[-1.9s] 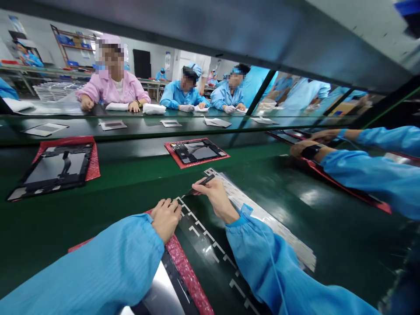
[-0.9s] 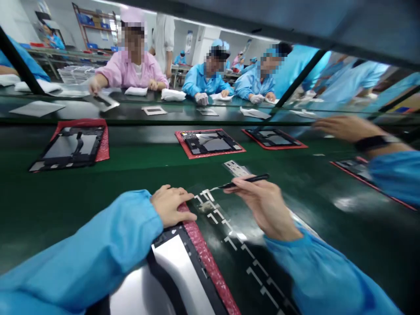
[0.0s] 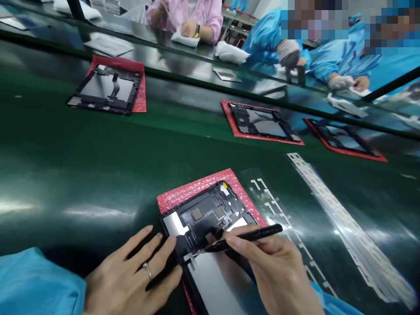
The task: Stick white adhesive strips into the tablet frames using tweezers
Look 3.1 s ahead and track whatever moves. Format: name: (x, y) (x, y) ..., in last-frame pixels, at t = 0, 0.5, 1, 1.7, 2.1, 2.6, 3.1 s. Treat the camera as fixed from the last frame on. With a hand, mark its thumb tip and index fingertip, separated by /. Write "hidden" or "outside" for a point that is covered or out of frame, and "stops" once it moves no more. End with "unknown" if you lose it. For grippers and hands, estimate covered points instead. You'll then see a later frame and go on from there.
black tweezers: (241, 239) (230, 233) (229, 233) (231, 233) (233, 233) (236, 237) (235, 237)
tablet frame on red bubble wrap: (220, 249) (214, 242) stops
left hand: (172, 314)/(186, 267) (160, 278)/(183, 267) (166, 283)/(183, 266) (168, 273)/(185, 257) (175, 275)/(189, 250) (179, 266)/(191, 250) (186, 285)/(189, 250)
right hand: (228, 235)/(229, 235) (221, 235)/(222, 230) (220, 233)/(220, 229) (221, 234)/(220, 231) (223, 235)/(222, 229) (229, 239)/(228, 236) (225, 239)/(223, 237)

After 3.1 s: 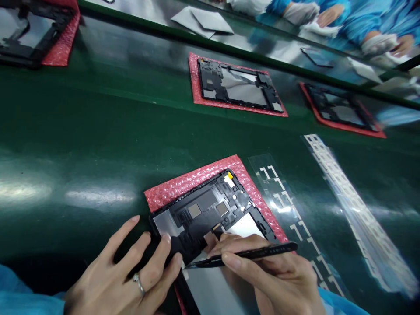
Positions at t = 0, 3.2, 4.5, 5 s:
black tweezers: (243, 255) hidden (407, 203) (356, 155)
tablet frame on red bubble wrap: (213, 245) (277, 88) (113, 56) (113, 56)
tablet frame on red bubble wrap: (238, 86) (159, 47) (275, 238) (275, 238)
left hand: (175, 304)/(181, 259) (117, 24)/(119, 32) unknown
right hand: (227, 254)/(226, 256) (344, 42)/(363, 43) (383, 192)/(371, 201) (349, 146)/(331, 143)

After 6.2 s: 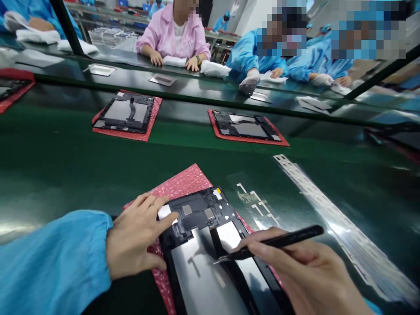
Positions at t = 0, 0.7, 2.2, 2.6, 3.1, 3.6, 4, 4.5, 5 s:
black tweezers: (272, 244) (209, 236) (206, 233) (206, 233) (206, 231) (206, 231) (206, 232) (208, 233) (209, 233)
tablet frame on red bubble wrap: (210, 258) (205, 250) stops
white L-shaped adhesive strip: (213, 265) (169, 255) (169, 252) (170, 254) (170, 252) (169, 252) (170, 252) (171, 252) (176, 256)
left hand: (160, 261)/(177, 214) (151, 283)/(167, 268) (154, 273)/(167, 259) (149, 269)/(163, 258) (154, 275)/(161, 261) (155, 276)/(163, 261) (159, 271)/(168, 257) (162, 274)/(170, 257) (171, 276)/(175, 252)
right hand: (251, 241)/(251, 248) (197, 236)/(195, 232) (195, 236)/(192, 232) (197, 236)/(193, 233) (197, 234)/(194, 231) (197, 234)/(192, 232) (196, 235)/(192, 232) stops

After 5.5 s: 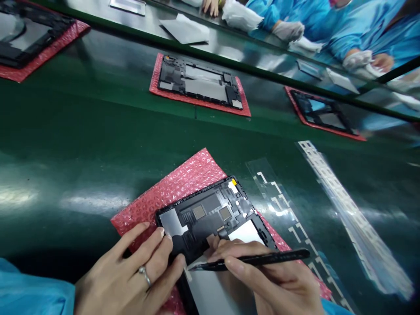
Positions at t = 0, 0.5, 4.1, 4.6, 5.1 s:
black tweezers: (251, 261) (250, 260) hidden outside (374, 175)
tablet frame on red bubble wrap: (199, 83) (199, 83) hidden hidden (288, 265)

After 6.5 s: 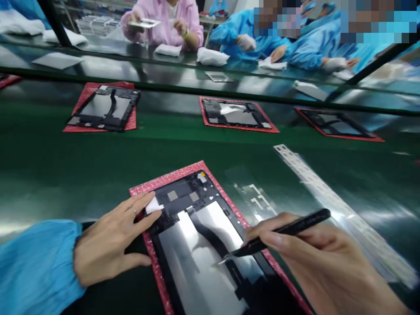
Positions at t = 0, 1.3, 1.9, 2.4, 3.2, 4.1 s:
black tweezers: (276, 236) (187, 215) (187, 215) (188, 214) (198, 221) (196, 222)
tablet frame on red bubble wrap: (207, 249) (189, 232) stops
white L-shaped adhesive strip: (215, 266) (156, 246) (157, 246) (160, 243) (169, 251) (169, 251)
left hand: (145, 247)/(159, 210) (144, 281)/(155, 253) (142, 278)/(155, 252) (149, 274)/(160, 249) (156, 268)/(167, 244) (156, 281)/(164, 240)
right hand: (264, 229)/(267, 244) (179, 217)/(179, 215) (179, 216)/(178, 215) (181, 217)/(180, 214) (191, 222)/(189, 222) (188, 224)/(184, 221)

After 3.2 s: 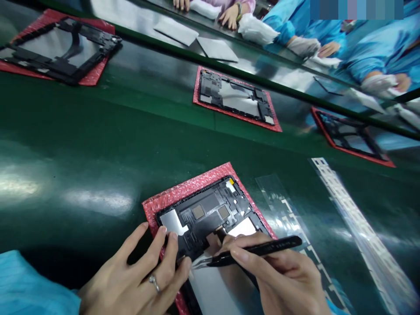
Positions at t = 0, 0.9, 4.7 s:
left hand: (175, 296)/(188, 262) (172, 307)/(185, 256) (349, 260)/(306, 244)

